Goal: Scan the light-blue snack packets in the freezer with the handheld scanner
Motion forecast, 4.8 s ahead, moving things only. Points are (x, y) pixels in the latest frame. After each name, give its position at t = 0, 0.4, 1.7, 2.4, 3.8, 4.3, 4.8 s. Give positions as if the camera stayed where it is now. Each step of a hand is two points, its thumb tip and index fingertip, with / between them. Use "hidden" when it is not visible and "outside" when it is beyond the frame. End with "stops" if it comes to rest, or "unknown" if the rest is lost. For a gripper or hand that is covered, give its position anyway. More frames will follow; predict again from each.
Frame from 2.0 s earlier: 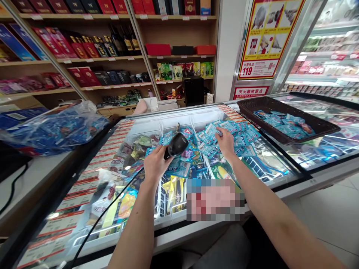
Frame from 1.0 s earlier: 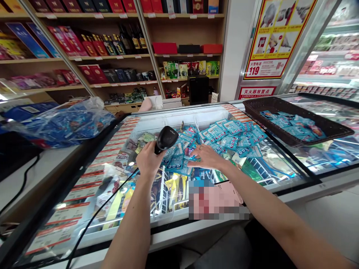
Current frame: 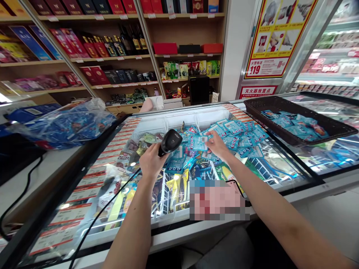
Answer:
black handheld barcode scanner: (171, 142) (173, 144) (182, 149) (180, 148) (166, 142) (162, 141) (163, 141)
light-blue snack packet: (200, 143) (209, 137) (204, 139) (210, 137) (208, 138) hidden hidden
left hand: (169, 151)/(163, 147) (170, 153)/(165, 147) (175, 158)/(174, 150) (174, 157)/(173, 150) (163, 152)/(159, 147) stops
right hand: (206, 143)/(205, 135) (207, 139)/(210, 136) (212, 136)/(207, 134) (214, 134)/(212, 134) (202, 146)/(203, 139) (186, 138)/(192, 133) (184, 139)/(192, 136)

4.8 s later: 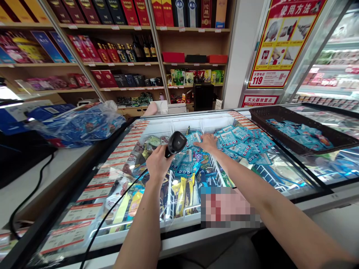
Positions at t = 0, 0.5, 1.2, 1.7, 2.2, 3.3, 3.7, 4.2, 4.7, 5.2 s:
black handheld barcode scanner: (176, 143) (181, 145) (189, 150) (191, 151) (192, 152) (187, 149) (181, 146) (180, 146) stops
light-blue snack packet: (195, 138) (222, 132) (218, 140) (216, 141) (215, 141) (225, 137) (222, 139) hidden hidden hidden
left hand: (174, 152)/(169, 148) (177, 154)/(173, 148) (184, 158)/(181, 151) (185, 159)/(184, 153) (185, 160)/(185, 153) (182, 157)/(179, 151) (177, 155)/(173, 149) stops
right hand: (194, 143)/(201, 140) (228, 132)/(228, 127) (224, 142)/(223, 136) (223, 143)/(221, 135) (222, 143)/(220, 136) (233, 136)/(230, 134) (214, 152)/(212, 143) (216, 149)/(215, 142) (197, 151)/(198, 141) (205, 146)/(208, 135)

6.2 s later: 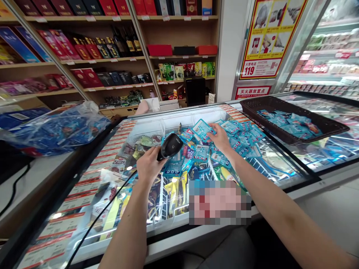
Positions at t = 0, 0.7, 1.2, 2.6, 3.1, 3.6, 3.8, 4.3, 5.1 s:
black handheld barcode scanner: (171, 146) (176, 150) (178, 151) (163, 143) (159, 144) (158, 144) (159, 144) (167, 146) (176, 149)
light-blue snack packet: (203, 130) (199, 136) (199, 136) (202, 137) hidden hidden hidden hidden hidden
light-blue snack packet: hidden hidden hidden hidden hidden (179, 152) (182, 144) (201, 135) (201, 136)
left hand: (167, 156)/(163, 150) (171, 159)/(168, 152) (171, 160)/(169, 153) (162, 154)/(155, 149) (158, 153)/(151, 150) (157, 153)/(151, 149) (158, 153)/(152, 149) (164, 156)/(159, 150) (169, 159)/(167, 152)
right hand: (208, 134)/(208, 125) (207, 138)/(204, 132) (206, 138)/(204, 132) (210, 138)/(206, 134) (189, 148)/(186, 143) (175, 162)/(179, 146) (183, 150)/(186, 139) (206, 135)/(205, 129) (204, 139)/(206, 128)

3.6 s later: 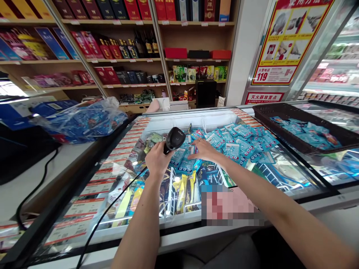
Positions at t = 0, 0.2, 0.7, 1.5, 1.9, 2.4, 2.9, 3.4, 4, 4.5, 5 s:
black handheld barcode scanner: (174, 140) (175, 140) (182, 143) (190, 146) (191, 147) (191, 147) (188, 145) (186, 144) (179, 141) (181, 142) (184, 143)
light-blue snack packet: (192, 149) (196, 142) (215, 135) (215, 136) (214, 136) (213, 137) (215, 137) (213, 139) hidden hidden hidden
light-blue snack packet: hidden hidden hidden hidden hidden hidden hidden hidden (197, 152) (204, 147) (216, 141)
left hand: (173, 149)/(167, 144) (174, 149)/(168, 144) (179, 152)/(174, 146) (184, 155)/(182, 148) (184, 155)/(183, 148) (184, 155)/(183, 149) (184, 153)/(180, 148) (182, 153)/(178, 147) (177, 150)/(172, 144) (179, 151)/(174, 146) (181, 153)/(177, 146)
right hand: (189, 158)/(192, 144) (197, 148)/(199, 137) (220, 135)/(219, 130) (217, 139)/(220, 128) (217, 140)/(218, 130) (218, 140)/(217, 129) (220, 138)/(218, 130) (218, 140)/(214, 137) (191, 160)/(196, 153) (204, 153)/(207, 140) (219, 140)/(219, 136)

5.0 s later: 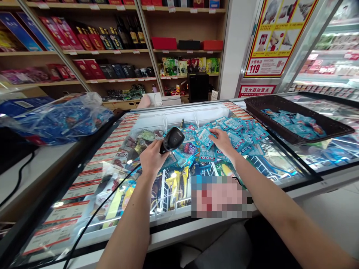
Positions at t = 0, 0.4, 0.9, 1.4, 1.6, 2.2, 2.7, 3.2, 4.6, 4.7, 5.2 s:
black handheld barcode scanner: (172, 140) (179, 143) (180, 144) (177, 142) (167, 137) (164, 136) (163, 135) (168, 136) (182, 144) (182, 144) (178, 141)
light-blue snack packet: hidden hidden hidden hidden hidden (186, 134) (185, 135) (189, 130) (205, 131) stops
left hand: (169, 150)/(165, 144) (173, 152)/(170, 145) (175, 154)/(172, 146) (172, 152)/(169, 145) (166, 147)/(160, 143) (163, 145)/(156, 142) (162, 144)/(156, 142) (166, 146)/(160, 142) (176, 153)/(174, 147) (176, 153)/(174, 147) (173, 152)/(169, 145)
right hand: (209, 136)/(208, 131) (210, 134)/(209, 129) (210, 134)/(208, 129) (213, 133)/(211, 126) (216, 133)/(213, 128) (189, 137)/(189, 131) (184, 142)/(185, 127) (191, 124)/(193, 123) (212, 133)/(213, 128) (211, 133)/(213, 128) (212, 133)/(210, 126)

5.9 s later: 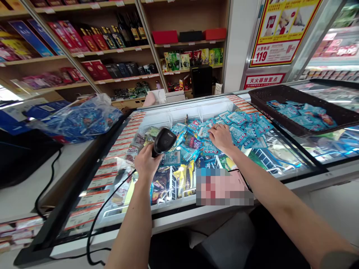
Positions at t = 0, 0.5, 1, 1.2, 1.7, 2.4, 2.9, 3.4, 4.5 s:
black handheld barcode scanner: (164, 141) (152, 142) (146, 143) (148, 142) (166, 146) (184, 146) (184, 146) (185, 147) (188, 148)
light-blue snack packet: hidden (184, 156) (174, 156) (180, 147) (206, 128) (209, 132) (211, 129) hidden (207, 131)
left hand: (162, 151)/(156, 146) (151, 152)/(144, 147) (146, 153)/(139, 148) (147, 153)/(141, 148) (161, 155)/(158, 147) (177, 156)/(177, 149) (177, 155)/(177, 149) (177, 155)/(178, 149) (181, 156)/(181, 149)
right hand: (210, 133)/(208, 132) (191, 143)/(191, 143) (173, 166)/(178, 149) (184, 151)/(185, 138) (211, 128)/(210, 125) (208, 137)/(209, 127) (210, 134)/(213, 122) unknown

